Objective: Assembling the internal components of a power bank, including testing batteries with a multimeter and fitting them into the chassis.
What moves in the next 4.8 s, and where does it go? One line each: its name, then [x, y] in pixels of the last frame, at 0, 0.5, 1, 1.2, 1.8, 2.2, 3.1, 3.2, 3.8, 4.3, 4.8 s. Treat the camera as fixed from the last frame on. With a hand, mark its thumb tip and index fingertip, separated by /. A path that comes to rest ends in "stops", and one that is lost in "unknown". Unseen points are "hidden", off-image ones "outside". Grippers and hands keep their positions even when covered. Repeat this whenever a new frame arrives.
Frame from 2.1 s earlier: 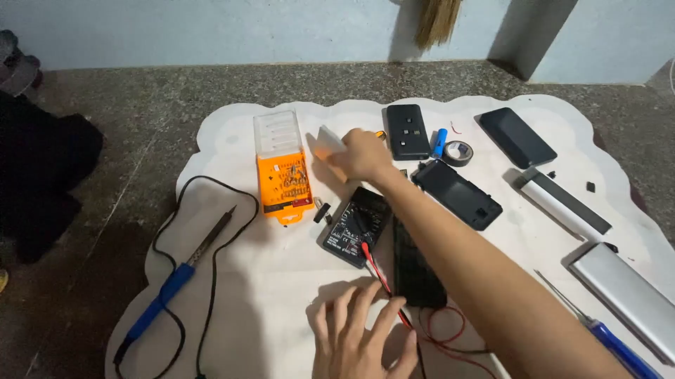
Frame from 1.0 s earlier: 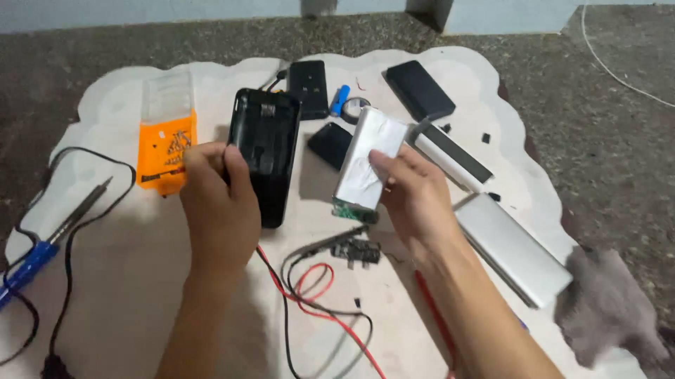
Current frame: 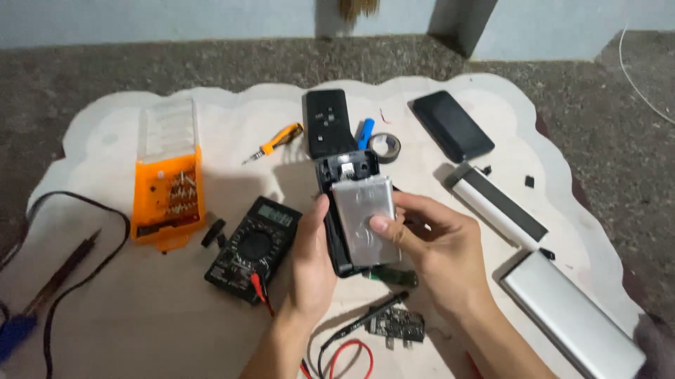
silver pouch battery: [367, 221] [366, 212] [350, 216] [350, 218] [333, 216] [330, 215] [328, 211] [330, 208] [328, 214] [332, 219] [324, 218]
black power bank chassis with built-in cables: [352, 212] [353, 208] [340, 206] [341, 208] [321, 204] [317, 206] [315, 198] [320, 197] [315, 204] [327, 208] [317, 206]
left hand: [318, 208]/[354, 191] [362, 210]/[365, 185] [342, 194]/[354, 178] [345, 197]/[353, 179] [285, 193]/[320, 170] [281, 193]/[324, 173] [272, 193]/[339, 171] [300, 194]/[330, 180] [290, 184]/[325, 172] [320, 195]/[337, 189] [317, 178]/[329, 181]
right hand: [377, 225]/[380, 202] [372, 219]/[382, 190] [562, 143]/[556, 124] [549, 148]/[545, 146] [343, 212]/[362, 198] [328, 237]/[361, 205] [343, 239]/[341, 224] [329, 250]/[328, 200] [337, 249]/[343, 210] [340, 246]/[342, 229] [325, 231]/[340, 221]

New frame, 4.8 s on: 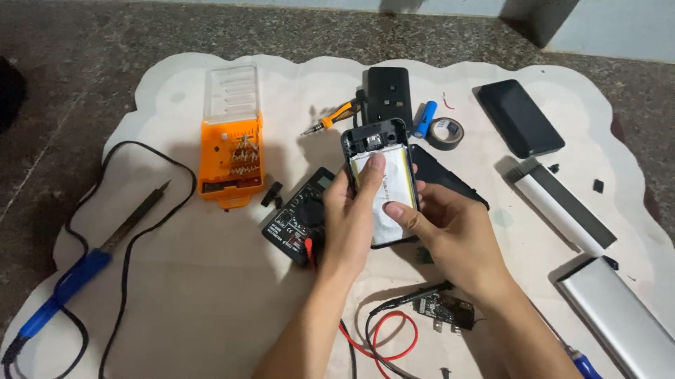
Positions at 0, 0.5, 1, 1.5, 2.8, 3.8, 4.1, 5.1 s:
silver pouch battery: [385, 196] [380, 197] [381, 197] [381, 199] [382, 198] [395, 204] stops
black power bank chassis with built-in cables: [381, 183] [377, 187] [377, 186] [376, 189] [378, 189] [391, 193] stops
green circuit board: [425, 256] [425, 256] [425, 256] [425, 256] [425, 256] [425, 256] [425, 256] [460, 227]
left hand: [391, 153]/[394, 160] [378, 153]/[387, 161] [376, 160]/[393, 162] [362, 160]/[387, 159] [379, 164]/[394, 160] [383, 165]/[402, 163] [384, 172]/[403, 164] [383, 178]/[405, 165]
right hand: [384, 209]/[395, 203] [382, 211]/[399, 206] [388, 214]/[391, 205] [388, 216]/[392, 207] [388, 216]/[394, 207] [536, 363]/[518, 356] [539, 351]/[524, 343] [481, 252]/[465, 212]

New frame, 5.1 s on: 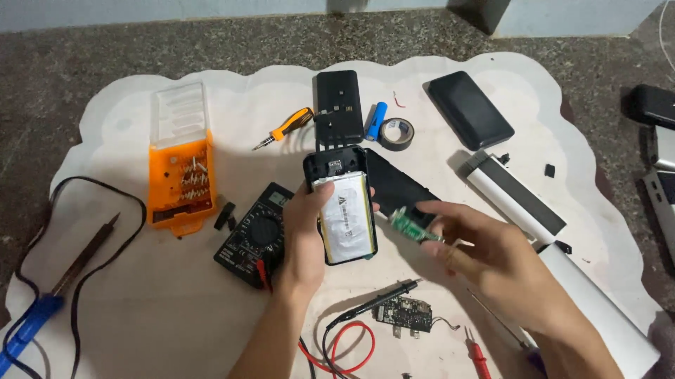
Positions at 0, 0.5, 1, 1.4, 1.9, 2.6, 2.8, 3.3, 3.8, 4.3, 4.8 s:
silver pouch battery: [344, 218] [354, 221] [353, 224] [354, 219] [367, 242] [371, 230] [371, 230] [368, 228] [363, 232] [362, 230] [367, 227]
black power bank chassis with built-in cables: [341, 206] [352, 209] [350, 211] [350, 207] [361, 200] [367, 213] stops
green circuit board: [411, 228] [392, 165] [373, 188] [381, 164] [356, 195] [366, 191] [365, 194] [403, 159] [376, 179] [371, 181] [366, 183]
left hand: [326, 192]/[351, 175] [326, 189]/[357, 180] [327, 191]/[356, 179] [323, 186]/[355, 178] [356, 205]/[356, 173] [358, 205]/[369, 187] [357, 205]/[370, 187] [354, 205]/[370, 183] [349, 208]/[367, 184] [346, 198]/[366, 198] [344, 200]/[352, 192]
right hand: [430, 253]/[414, 214] [401, 188]/[397, 150] [403, 180]/[397, 160] [413, 174]/[419, 157] [352, 215]/[367, 184] [372, 201]/[382, 173] [375, 200]/[381, 181] [419, 175]/[409, 168] [388, 189]/[374, 191] [386, 189]/[375, 204] [387, 189]/[393, 204]

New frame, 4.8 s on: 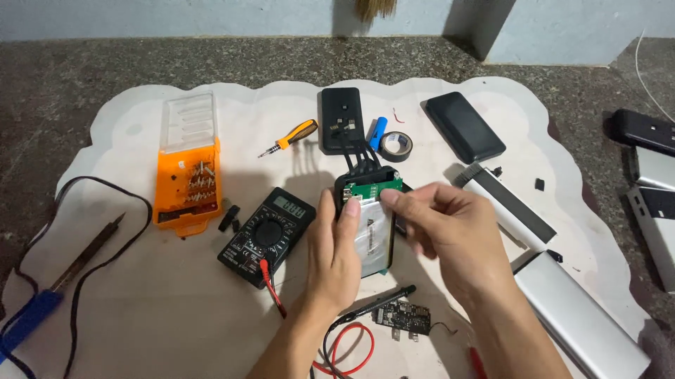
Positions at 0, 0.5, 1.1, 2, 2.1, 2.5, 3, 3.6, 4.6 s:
silver pouch battery: [372, 235] [370, 240] [375, 246] [377, 257] [378, 257] [373, 255] [373, 255] [375, 259] [345, 243]
black power bank chassis with built-in cables: [368, 223] [367, 227] [371, 233] [374, 242] [374, 242] [372, 240] [371, 241] [373, 243] [342, 231]
green circuit board: [373, 191] [372, 195] [372, 198] [373, 201] [376, 202] [369, 203] [370, 200] [374, 203] [335, 194]
black circuit board with USB ports: [402, 317] [402, 317] [402, 317] [402, 317] [402, 317] [402, 317] [402, 317] [402, 317] [400, 330]
left hand: [351, 207]/[358, 200] [344, 198]/[368, 198] [359, 203]/[370, 207] [364, 202]/[367, 208] [371, 204]/[370, 205] [339, 196]/[357, 222] [369, 203]/[367, 199] [362, 196]/[387, 201] [298, 190]/[358, 196]
right hand: [393, 198]/[398, 213] [393, 206]/[392, 176] [392, 208]/[387, 187] [385, 205]/[378, 186] [389, 205]/[384, 186] [392, 196]/[376, 184] [385, 211]/[378, 181] [391, 205]/[381, 185] [417, 351]/[414, 332]

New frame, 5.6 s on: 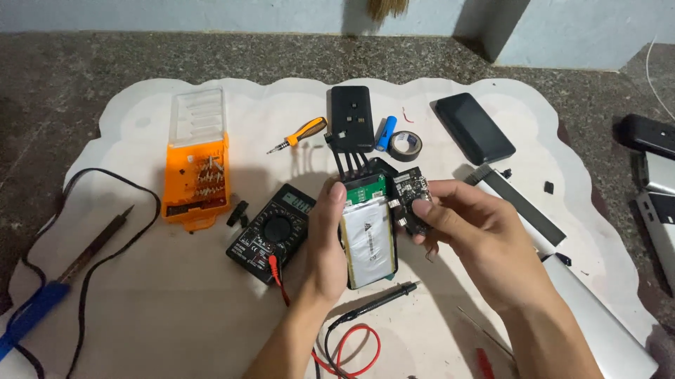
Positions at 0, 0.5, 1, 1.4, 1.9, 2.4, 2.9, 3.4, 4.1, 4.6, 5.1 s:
silver pouch battery: [368, 242] [369, 243] [375, 234] [380, 228] [328, 228] [307, 221] [337, 229] hidden hidden hidden hidden
black power bank chassis with built-in cables: [366, 230] [367, 230] [370, 222] [375, 217] [317, 216] [296, 209] [330, 221] [344, 224] [340, 223] [337, 231] [340, 230]
green circuit board: [364, 192] [365, 192] [356, 182] [371, 183] [294, 173] [277, 169] [310, 178] hidden hidden hidden hidden
black circuit board with USB ports: [412, 198] [419, 196] [452, 247] [451, 252] [451, 259] stops
black textured power bank cover: [388, 181] [388, 181] [388, 181] [388, 181] [388, 181] [384, 212] [415, 179] [359, 215] [351, 215] [343, 223] [351, 222]
left hand: [336, 192]/[369, 187] [338, 191]/[377, 178] [378, 210]/[379, 184] [386, 219]/[385, 197] [315, 200]/[320, 151] [302, 219]/[298, 143] [277, 170]/[328, 156] [299, 185]/[360, 164] [296, 184]/[360, 169] [334, 195]/[357, 167] [301, 179]/[351, 163]
right hand: [425, 208]/[411, 198] [432, 201]/[423, 160] [456, 228]/[449, 212] [383, 254]/[396, 195] [439, 192]/[454, 179] [378, 242]/[400, 182] [410, 199]/[412, 157] [346, 232]/[367, 181] [332, 242]/[356, 190] [351, 233]/[349, 203] [341, 245]/[364, 196]

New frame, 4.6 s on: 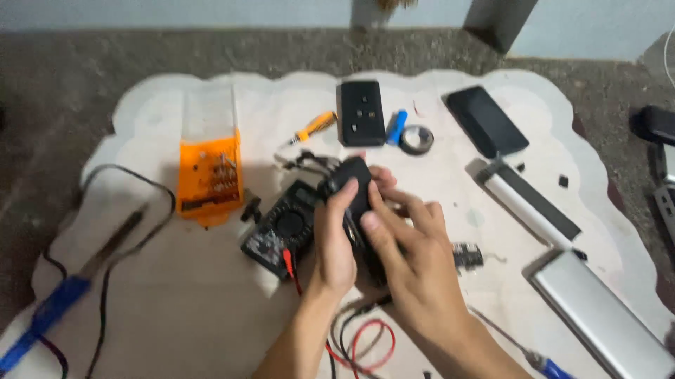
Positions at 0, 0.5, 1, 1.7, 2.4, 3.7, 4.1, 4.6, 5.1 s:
black power bank chassis with built-in cables: [351, 225] [354, 225] [364, 224] [364, 235] [353, 232] [337, 216] [343, 216] [350, 220] [351, 218]
green circuit board: hidden hidden hidden [357, 188] [344, 182] hidden hidden hidden hidden
black textured power bank cover: [361, 216] [370, 216] [370, 224] [426, 199] [469, 210] [343, 214] [347, 214] [353, 218] [354, 217]
left hand: [348, 189]/[371, 161] [315, 173]/[365, 157] [336, 176]/[376, 158] [323, 173]/[366, 160] [303, 165]/[369, 148] [330, 174]/[325, 144] [335, 167]/[361, 159] [339, 162]/[358, 168] [341, 160]/[362, 170]
right hand: [366, 227]/[363, 197] [355, 239]/[378, 190] [400, 208]/[387, 183] [450, 200]/[406, 187] [509, 193]/[439, 143] [362, 242]/[375, 210] [367, 238]/[358, 221] [357, 238]/[361, 223] [358, 239]/[359, 227]

